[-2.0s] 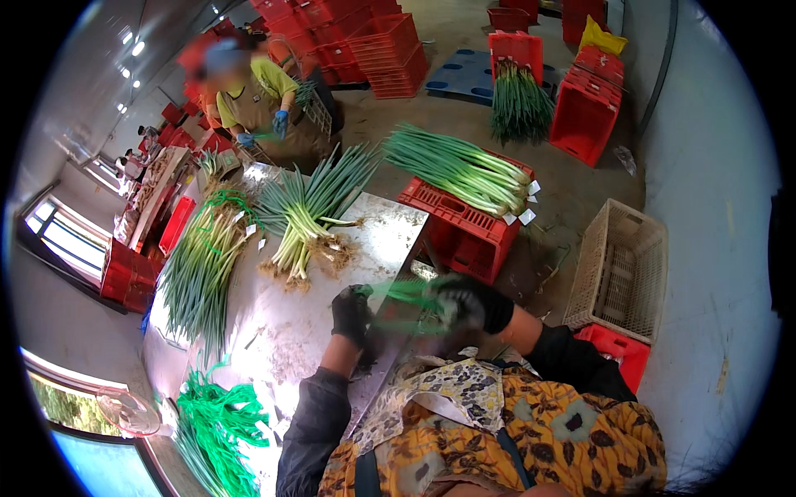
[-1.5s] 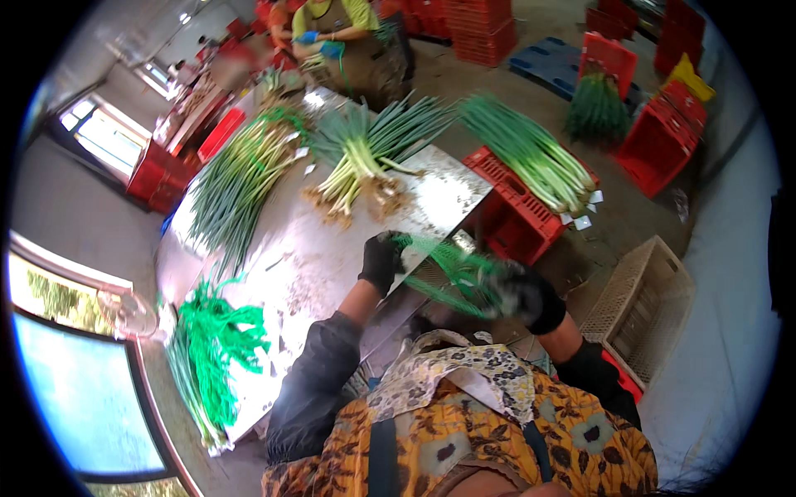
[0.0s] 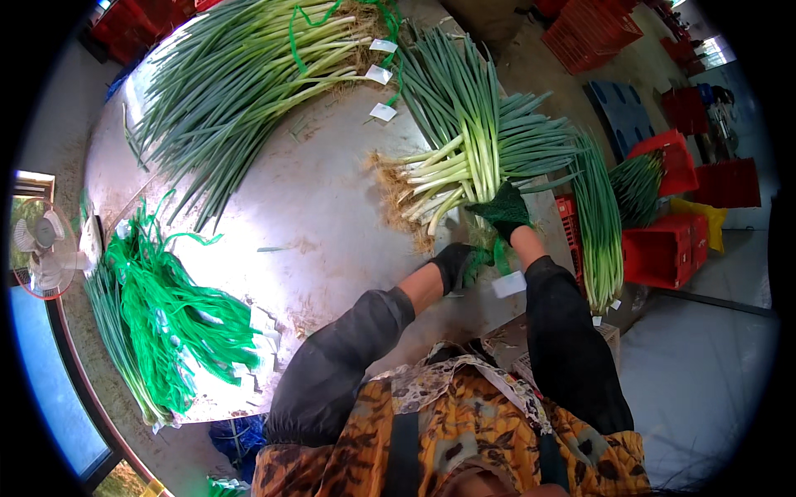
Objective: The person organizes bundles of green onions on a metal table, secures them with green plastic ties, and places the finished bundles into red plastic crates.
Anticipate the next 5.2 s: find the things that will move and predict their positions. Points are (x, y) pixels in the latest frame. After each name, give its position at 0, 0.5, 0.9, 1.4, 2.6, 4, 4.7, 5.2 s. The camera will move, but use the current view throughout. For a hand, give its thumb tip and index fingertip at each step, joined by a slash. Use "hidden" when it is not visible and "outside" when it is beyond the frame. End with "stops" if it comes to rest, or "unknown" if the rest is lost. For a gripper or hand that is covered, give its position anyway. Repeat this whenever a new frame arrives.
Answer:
green mesh sleeve with white tag: (495, 244) (506, 248) (517, 250) (525, 299) (581, 374) (540, 356) (602, 385) (639, 478)
bunch of green onions: (479, 134) (487, 135) (496, 126) (519, 156) (545, 414) (527, 406) (630, 386) (668, 425)
left hand: (485, 256)/(490, 259) (496, 250)/(503, 258) (501, 253)/(508, 261) (492, 271)/(487, 270) (571, 414)/(566, 409) (541, 361)/(540, 356) (599, 347)/(604, 348) unknown
right hand: (471, 209)/(500, 184) (498, 203)/(508, 188) (516, 207)/(515, 198) (510, 272)/(520, 247) (584, 361)/(588, 340) (530, 375)/(528, 366) (614, 387)/(611, 372) unknown

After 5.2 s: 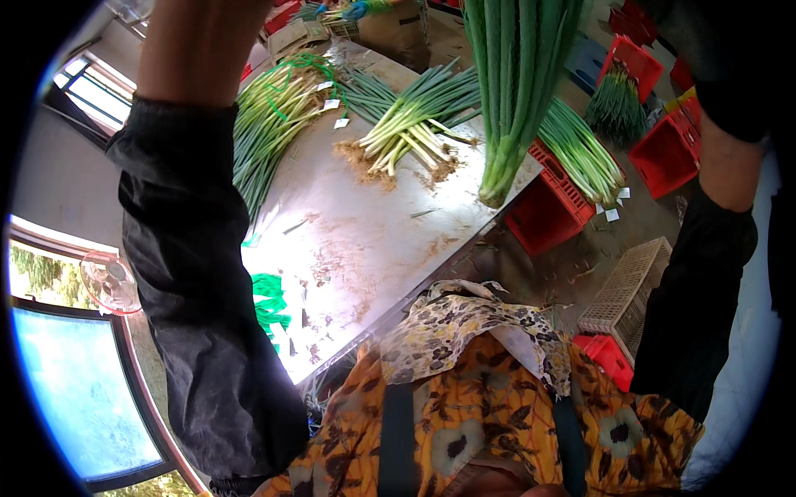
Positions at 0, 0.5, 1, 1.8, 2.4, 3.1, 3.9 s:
green mesh sleeve with white tag: (512, 112) (382, 116) (358, 119) (549, 100) (544, 136) hidden hidden
bunch of green onions: (516, 81) (390, 101) (347, 106) (544, 95) (540, 132) (546, 128) (546, 128)
green mesh sleeve with white tag: hidden hidden hidden hidden hidden (241, 299) (265, 293)

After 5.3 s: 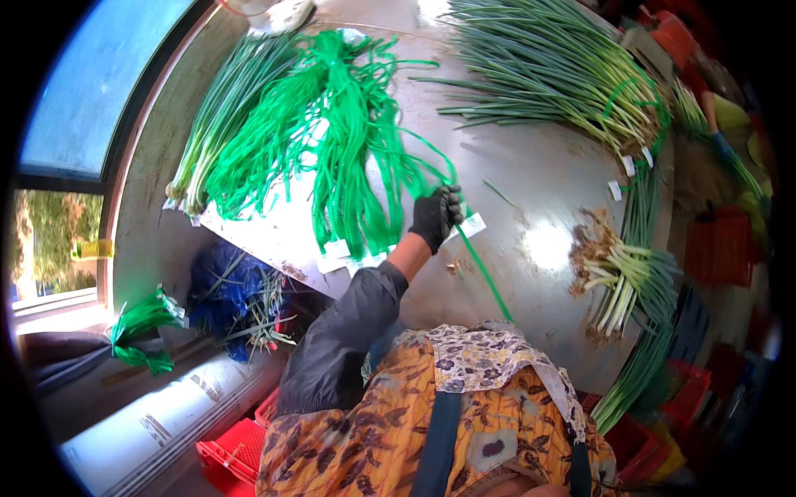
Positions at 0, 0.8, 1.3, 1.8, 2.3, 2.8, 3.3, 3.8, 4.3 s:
green mesh sleeve with white tag: (479, 263) (596, 390) (587, 421) (590, 447) (590, 444) (591, 439) (580, 422) (583, 403) (590, 390)
left hand: (449, 187)/(456, 188) (611, 376)/(604, 380) (597, 416)/(604, 413) (601, 441)/(606, 436) (591, 442)/(590, 436) (594, 420)/(596, 422) (592, 390)/(596, 392) (586, 394)/(596, 387) (591, 350)/(598, 345)
right hand: (549, 387)/(555, 379) (610, 385)/(619, 380) (587, 429)/(606, 406) (594, 446)/(592, 440) (594, 443)/(594, 437) (595, 448)/(587, 453) (603, 431)/(599, 424) (588, 421)/(586, 414) (597, 423)/(592, 412)

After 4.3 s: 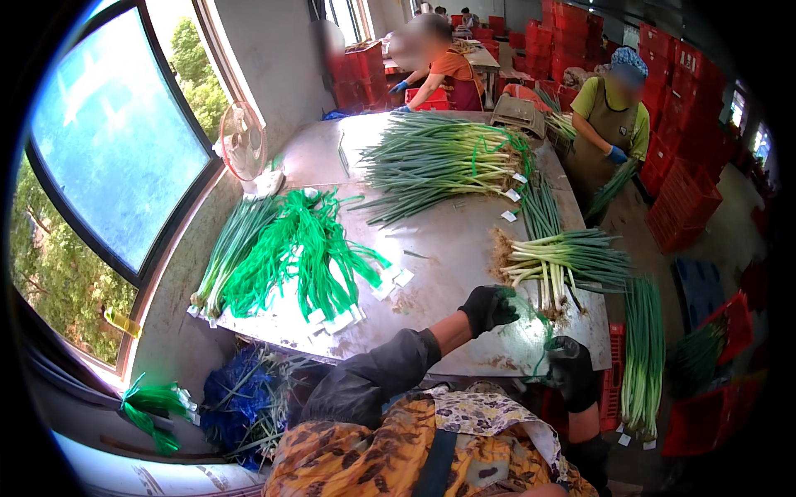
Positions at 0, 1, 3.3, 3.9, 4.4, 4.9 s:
green mesh sleeve with white tag: (537, 329) (488, 291) (529, 285) (510, 348) (504, 327) (509, 346)
bunch of green onions: (566, 251) (566, 251) (566, 265) (602, 290) (401, 288) (378, 323)
left hand: (513, 299)/(518, 295) (466, 255)/(471, 255) (513, 276)/(518, 272) (495, 353)/(502, 355) (509, 296)/(506, 304) (496, 306)/(500, 308)
right hand: (566, 350)/(557, 347) (515, 320)/(518, 322) (525, 279)/(524, 275) (530, 313)/(537, 311) (480, 320)/(484, 308) (479, 355)/(489, 336)

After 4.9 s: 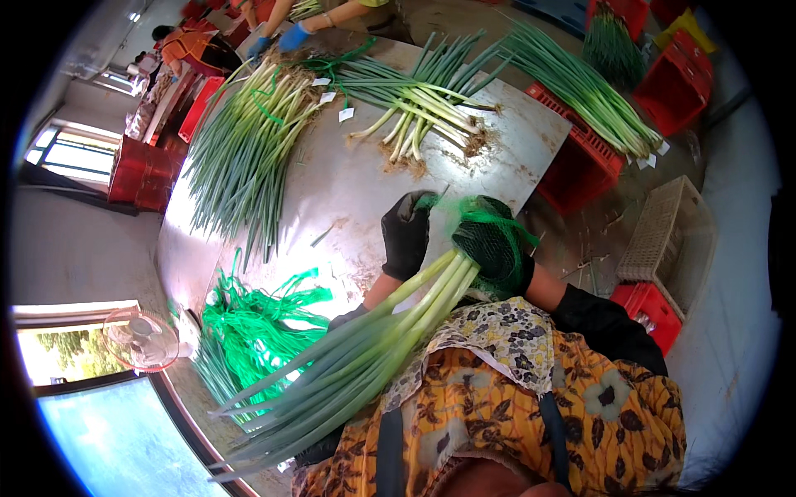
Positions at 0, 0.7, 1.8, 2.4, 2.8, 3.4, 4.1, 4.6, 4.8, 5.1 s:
green mesh sleeve with white tag: (483, 224) (549, 260) (575, 207) (555, 223) (547, 243) (570, 203) (527, 113) (415, 51) (435, 158) (416, 97)
bunch of green onions: (367, 345) (436, 337) (497, 276) (494, 297) (493, 303) (539, 106) (492, 21) (410, 10) (424, 101) (406, 64)
left hand: (428, 207)/(434, 203) (533, 232)/(547, 221) (562, 186)/(563, 183) (542, 201)/(541, 197) (524, 226)/(523, 218) (486, 119)/(503, 117) (443, 32)/(443, 34) outside (353, 82)/(356, 71) outside
right hand: (468, 261)/(457, 241) (555, 249)/(546, 244) (578, 243)/(572, 232) (571, 257)/(566, 240) (566, 260)/(571, 261) (618, 173)/(615, 203) (551, 27)/(550, 25) unknown

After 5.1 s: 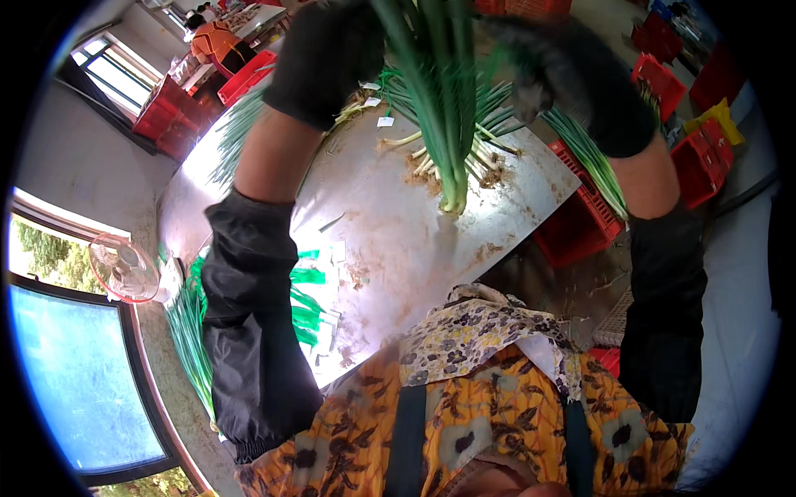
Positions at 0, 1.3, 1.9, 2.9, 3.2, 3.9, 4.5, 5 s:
green mesh sleeve with white tag: (450, 112) (379, 146) (541, 105) (573, 133) hidden hidden hidden hidden
bunch of green onions: (445, 87) (357, 124) (528, 98) (567, 126) (562, 133) stops
green mesh sleeve with white tag: hidden hidden hidden hidden (284, 273) (295, 271) (401, 267) (406, 245)
left hand: outside (383, 181)/(368, 134) (424, 46)/(421, 39) (444, 216)/(440, 215) (318, 275)/(318, 281) (342, 278)/(350, 279) (309, 246)/(319, 240) (396, 214)/(407, 219)
right hand: (509, 43)/(487, 46) (406, 210)/(414, 146) (581, 154)/(589, 127) (588, 136)/(594, 125) (472, 171)/(463, 162) (312, 275)/(315, 277) (567, 281)/(564, 270) (400, 210)/(396, 197)

